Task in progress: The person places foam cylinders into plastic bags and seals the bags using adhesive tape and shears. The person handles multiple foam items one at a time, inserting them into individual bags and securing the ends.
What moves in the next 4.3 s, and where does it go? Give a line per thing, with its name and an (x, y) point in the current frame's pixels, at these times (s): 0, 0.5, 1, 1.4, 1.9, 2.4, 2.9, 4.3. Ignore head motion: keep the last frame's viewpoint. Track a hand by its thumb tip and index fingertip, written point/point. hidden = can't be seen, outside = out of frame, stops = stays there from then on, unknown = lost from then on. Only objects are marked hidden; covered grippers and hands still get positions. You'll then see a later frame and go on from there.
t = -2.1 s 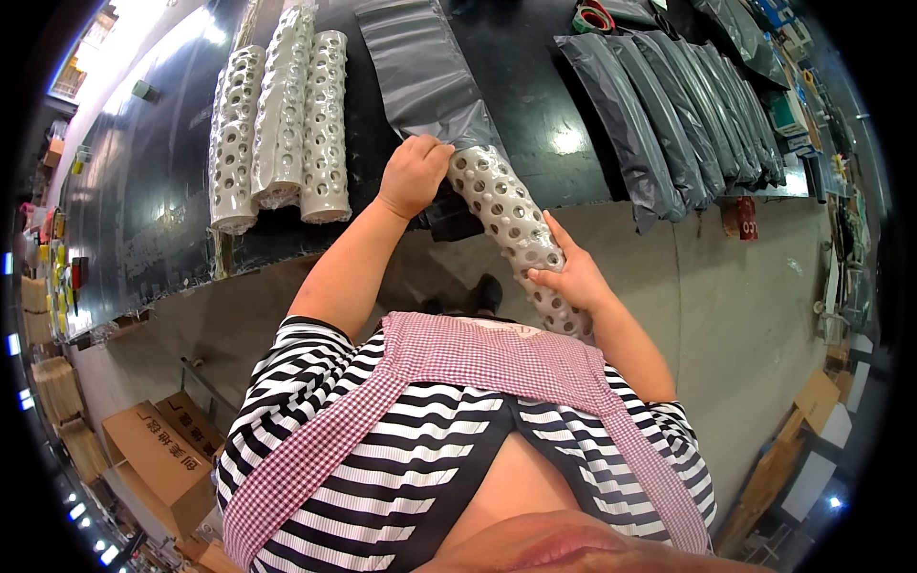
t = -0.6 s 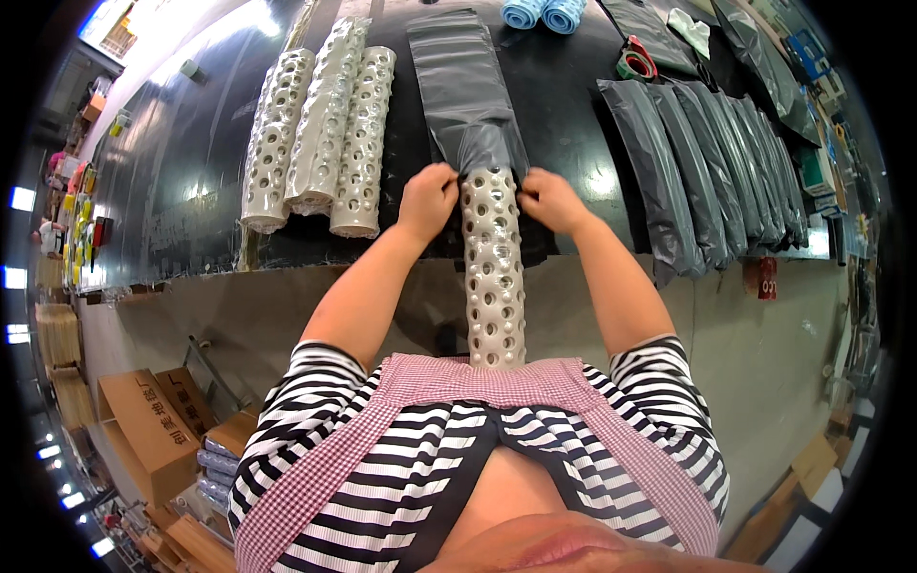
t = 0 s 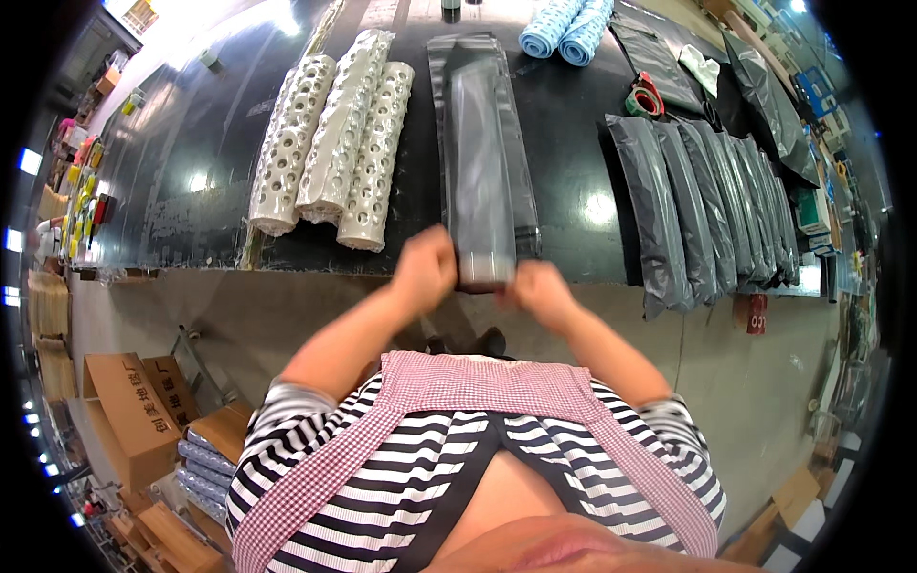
gray plastic mailer bag: (480, 165) (474, 160) (442, 157) (453, 216) (452, 213) (460, 205) (451, 192) (447, 140)
left hand: (454, 273)/(450, 270) (446, 272)/(444, 269) (431, 252)/(424, 248) (429, 298)/(422, 290) (483, 307)/(485, 303) (409, 283)/(415, 271) (424, 264)/(428, 258) (426, 199)/(422, 193)
right hand: (508, 299)/(515, 306) (483, 287)/(483, 287) (484, 290)/(493, 297) (507, 309)/(508, 309) (512, 307)/(512, 304) (517, 305)/(518, 308) (501, 259)/(492, 257) (472, 175)/(502, 151)

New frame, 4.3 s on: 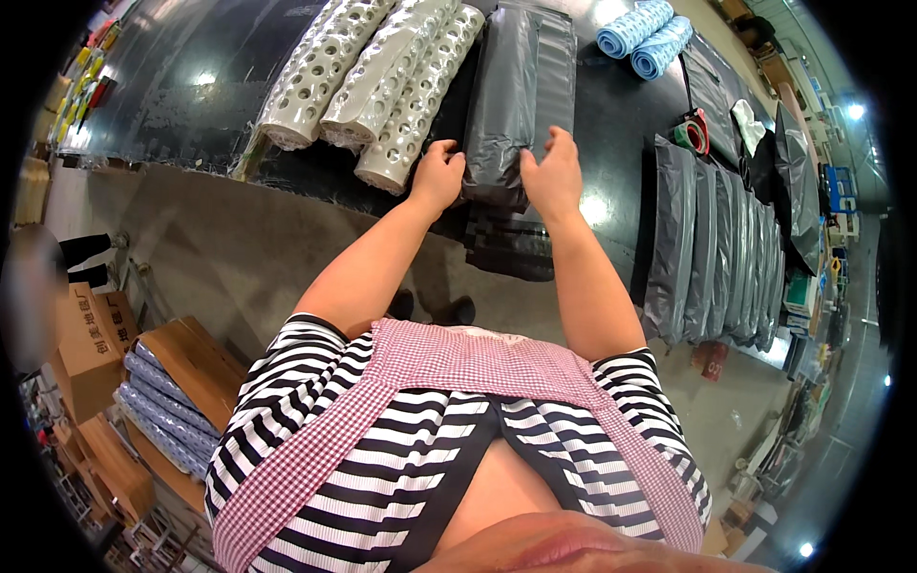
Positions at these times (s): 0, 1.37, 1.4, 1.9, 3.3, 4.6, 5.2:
white perforated roll in clear wrap: (387, 64) (584, 216) (591, 226) (588, 322) (513, 245) (504, 272) hidden
gray plastic mailer bag: (503, 103) (642, 205) stops
gray plastic mailer bag: (555, 93) (555, 93) (555, 93) (545, 136) (541, 70) (557, 174) (551, 176)
left hand: (462, 155)/(457, 147) (514, 288)/(518, 282) (515, 274)/(517, 269) (515, 229)/(515, 221) (507, 122)/(510, 121) (482, 250)/(481, 250) (468, 279)/(459, 257)
right hand: (521, 148)/(557, 135) (608, 238)/(567, 210) (610, 247)/(572, 219) (587, 375)/(595, 310) (514, 258)/(548, 216) (511, 294)/(510, 295) (480, 296)/(478, 300)

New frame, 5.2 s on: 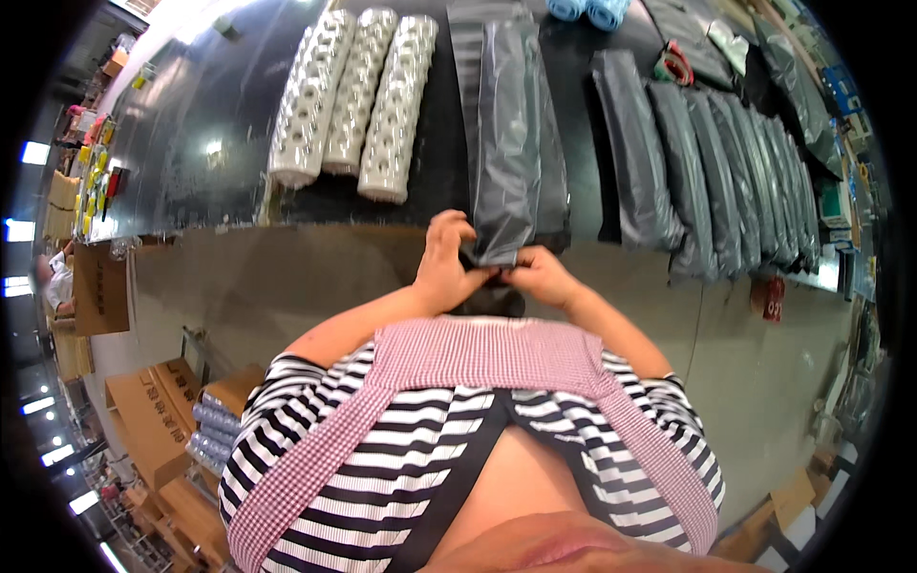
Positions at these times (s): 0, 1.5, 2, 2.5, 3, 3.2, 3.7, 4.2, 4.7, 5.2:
white perforated roll in clear wrap: (397, 105) (397, 105) (397, 105) (397, 105) (397, 105) (397, 105) (411, 104) (489, 133) (553, 168) (555, 256)
gray plastic mailer bag: (507, 140) (481, 214) (486, 156) (511, 137) (505, 126) (494, 132) (579, 124) (580, 156) stops
left hand: (484, 262)/(469, 243) (435, 274)/(435, 260) (470, 245)/(472, 237) (484, 184)/(471, 211) (480, 201)/(475, 185) (448, 182)/(439, 158) (405, 173)/(387, 132) (456, 238)/(453, 167) (484, 305)/(490, 206) (432, 296)/(493, 256)
right hand: (502, 276)/(502, 281) (530, 266)/(520, 261) (543, 249)/(543, 243) (551, 195)/(542, 207) (541, 198)/(549, 195) (519, 177)/(560, 143) (590, 170)/(613, 133) (549, 185)/(565, 139) (585, 202)/(612, 153) (632, 255)/(621, 218)

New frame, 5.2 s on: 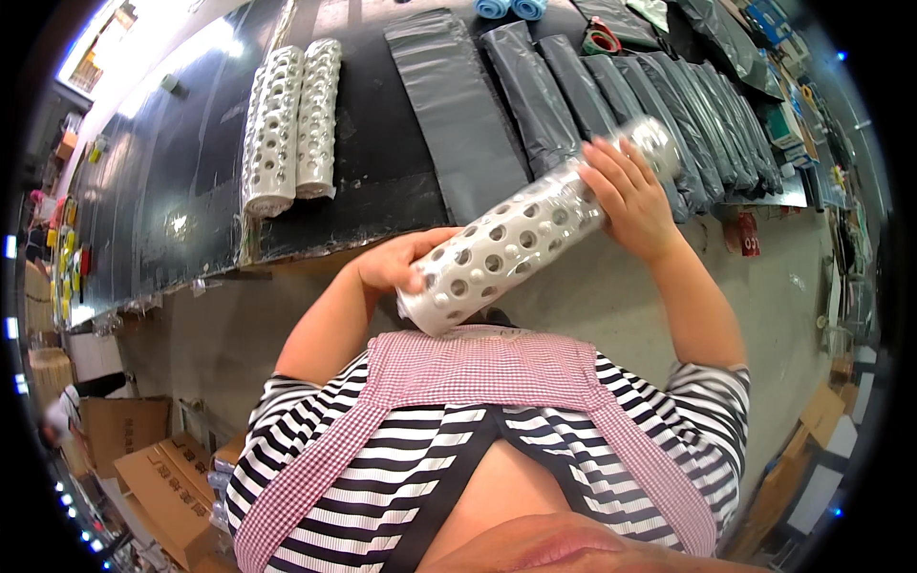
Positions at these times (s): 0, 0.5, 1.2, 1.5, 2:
white perforated roll in clear wrap: (533, 229) (564, 263) (556, 271) (524, 253) (478, 204)
gray plastic mailer bag: (456, 115) (459, 121) (462, 123) (456, 112) (423, 67)
left hand: (431, 278)/(477, 238) (489, 230)/(491, 211) (481, 219)/(491, 206) (467, 183)/(468, 179) (426, 105)/(426, 103)
right hand: (604, 203)/(585, 169) (581, 346)/(592, 294) (576, 354)/(589, 299) (557, 329)/(578, 269) (481, 252)/(514, 189)

